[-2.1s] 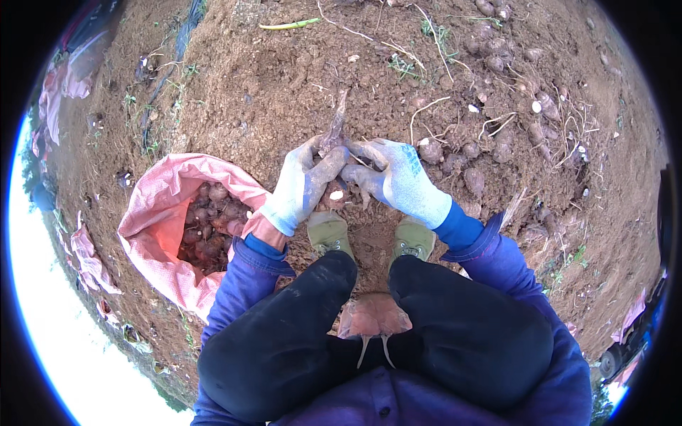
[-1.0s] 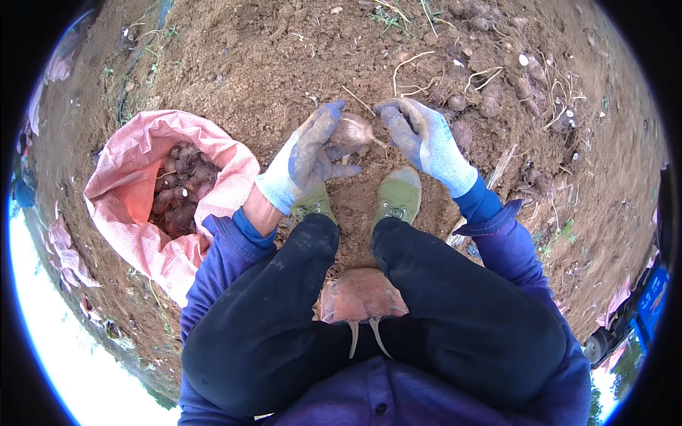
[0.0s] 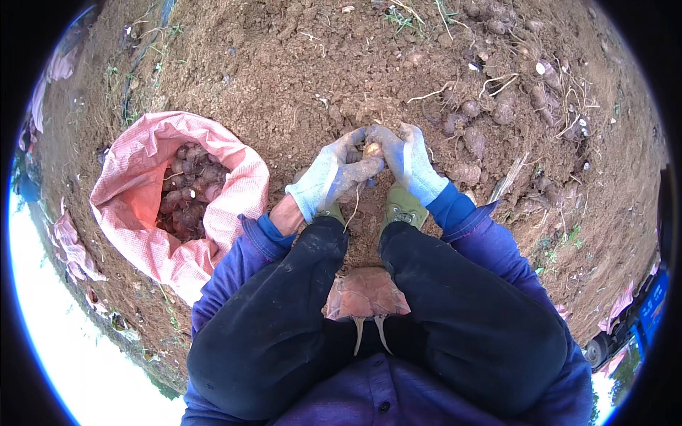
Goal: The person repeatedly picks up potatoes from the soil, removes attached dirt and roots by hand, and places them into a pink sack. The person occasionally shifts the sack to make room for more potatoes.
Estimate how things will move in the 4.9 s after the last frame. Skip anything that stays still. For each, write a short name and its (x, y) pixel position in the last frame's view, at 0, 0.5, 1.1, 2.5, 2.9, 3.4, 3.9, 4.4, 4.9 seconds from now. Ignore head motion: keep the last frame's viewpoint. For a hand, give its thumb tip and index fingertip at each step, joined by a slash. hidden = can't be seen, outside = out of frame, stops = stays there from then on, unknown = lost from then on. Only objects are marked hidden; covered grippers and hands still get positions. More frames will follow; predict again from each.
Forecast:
round potato with long root: (351, 160) (342, 179) (342, 178) hidden hidden hidden (215, 138) hidden hidden
potato with orange tip: (373, 151) (366, 142) (367, 132) hidden hidden hidden hidden hidden hidden
muddy potato with white cut end: (415, 61) (410, 67) (385, 128) (369, 106) (387, 124) (381, 131) (256, 141) hidden hidden
reddish brown potato: (454, 125) (454, 125) (454, 125) (454, 125) (454, 125) (454, 125) (454, 125) (416, 120) (366, 133)
left hand: (376, 162)/(369, 138) (359, 147)/(362, 132) (358, 127)/(366, 135) (365, 126)/(365, 117) (361, 148)/(362, 134) (362, 124)/(358, 101) (232, 153)/(212, 101) (365, 127)/(353, 99) (370, 137)/(370, 119)
right hand: (371, 130)/(370, 133) (408, 76)/(412, 55) (359, 150)/(372, 129) (368, 142)/(402, 63) (383, 151)/(396, 102) (407, 115)/(392, 91) (463, 116)/(460, 94) (421, 117)/(416, 91) (383, 149)/(381, 122)

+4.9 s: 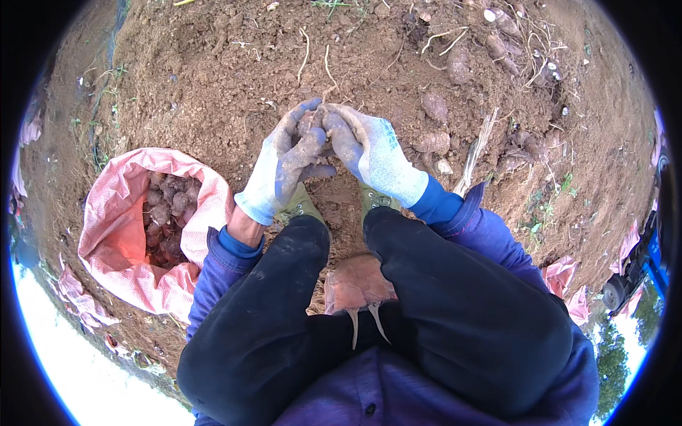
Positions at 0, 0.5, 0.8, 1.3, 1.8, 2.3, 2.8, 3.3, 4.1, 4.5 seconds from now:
reddish brown potato: (312, 126) (335, 136) (325, 143) (298, 139) (308, 143) hidden hidden hidden hidden hidden
oval brown potato: (435, 106) (401, 103) (383, 102) (357, 102) (308, 83) (181, 137) hidden hidden hidden hidden
pinkish oblong potato: (432, 143) (423, 151) (419, 155) (383, 137) (348, 125) (218, 148) hidden hidden hidden hidden
long potato with white cut end: (501, 20) (501, 20) (501, 20) (501, 20) (501, 20) (501, 20) (508, 18) (328, 100) (323, 135) (311, 134)
elongated brown potato: (497, 46) (497, 46) (497, 46) (497, 46) (497, 46) (497, 46) (407, 42) (302, 62) (294, 90) (294, 90)
left hand: (316, 129)/(317, 110) (323, 141)/(330, 115) (310, 141)/(328, 123) (287, 129)/(295, 111) (310, 125)/(319, 123) (211, 142)/(199, 115) (169, 218)/(147, 177) (312, 70)/(333, 81) (290, 118)/(254, 72) (305, 116)/(309, 129)
right hand: (334, 138)/(328, 111) (404, 136)/(402, 106) (422, 153)/(428, 133) (408, 91)/(411, 84) (358, 139)/(360, 107) (379, 144)/(370, 111) (478, 13)/(484, 14) (339, 123)/(328, 51) (342, 132)/(314, 107) (331, 140)/(308, 109)

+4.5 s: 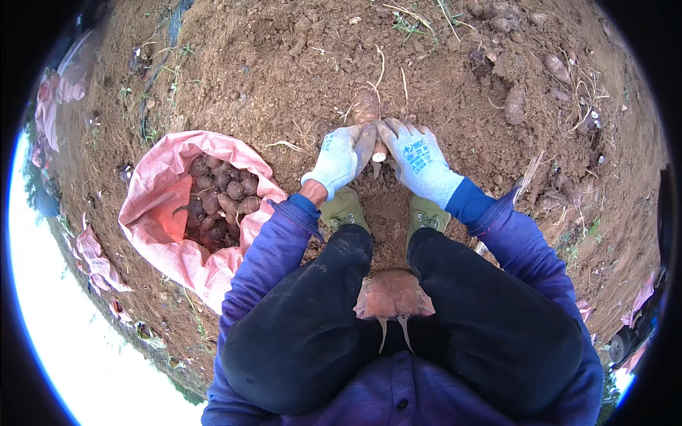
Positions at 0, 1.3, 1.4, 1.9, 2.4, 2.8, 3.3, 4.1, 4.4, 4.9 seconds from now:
long potato with white cut end: (378, 150) (248, 158) (206, 192) hidden hidden hidden hidden hidden hidden hidden
elongated brown potato: (365, 106) (243, 104) (193, 131) (218, 176) stops
plump potato with white spot: hidden hidden hidden (428, 85) (352, 110) (334, 117) (355, 122) (328, 130) stops
muddy potato cluster with roots: (482, 66) (482, 66) (482, 66) (471, 95) (398, 98) (405, 108) (390, 119) (396, 153) (417, 152) (403, 147)
knobbly pinkish potato: (557, 68) (557, 68) (557, 68) (557, 68) (557, 68) (458, 53) stops
left hand: (374, 132)/(373, 144) (227, 113)/(255, 104) (191, 147)/(192, 122) (315, 165)/(289, 114) (373, 115)/(352, 96) (351, 126)/(332, 103) (369, 129)/(357, 109) (377, 159)/(375, 146) (345, 151)/(344, 129) (389, 188)/(387, 174)
right hand: (392, 158)/(376, 125) (481, 70)/(499, 35) (496, 73)/(507, 39) (484, 108)/(513, 86) (457, 113)/(460, 102) (428, 104)/(419, 103) (407, 144)/(425, 114) (387, 171)/(384, 142) (430, 161)/(421, 134) (404, 165)/(418, 102)

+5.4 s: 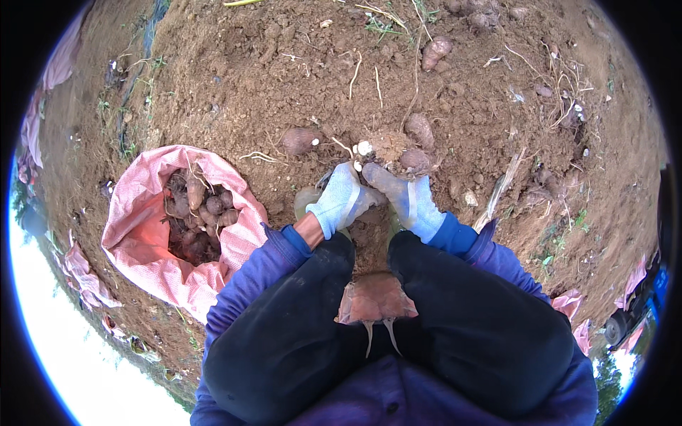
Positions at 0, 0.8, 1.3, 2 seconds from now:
muddy potato cluster with roots: (370, 165) (374, 158) (374, 161) (354, 167)
left hand: (386, 192)/(380, 180) (380, 203)/(355, 130) (358, 157)/(357, 144) (306, 152)/(293, 124)
right hand: (373, 166)/(369, 154) (378, 179)/(392, 133) (358, 177)/(373, 125) (416, 159)/(424, 114)

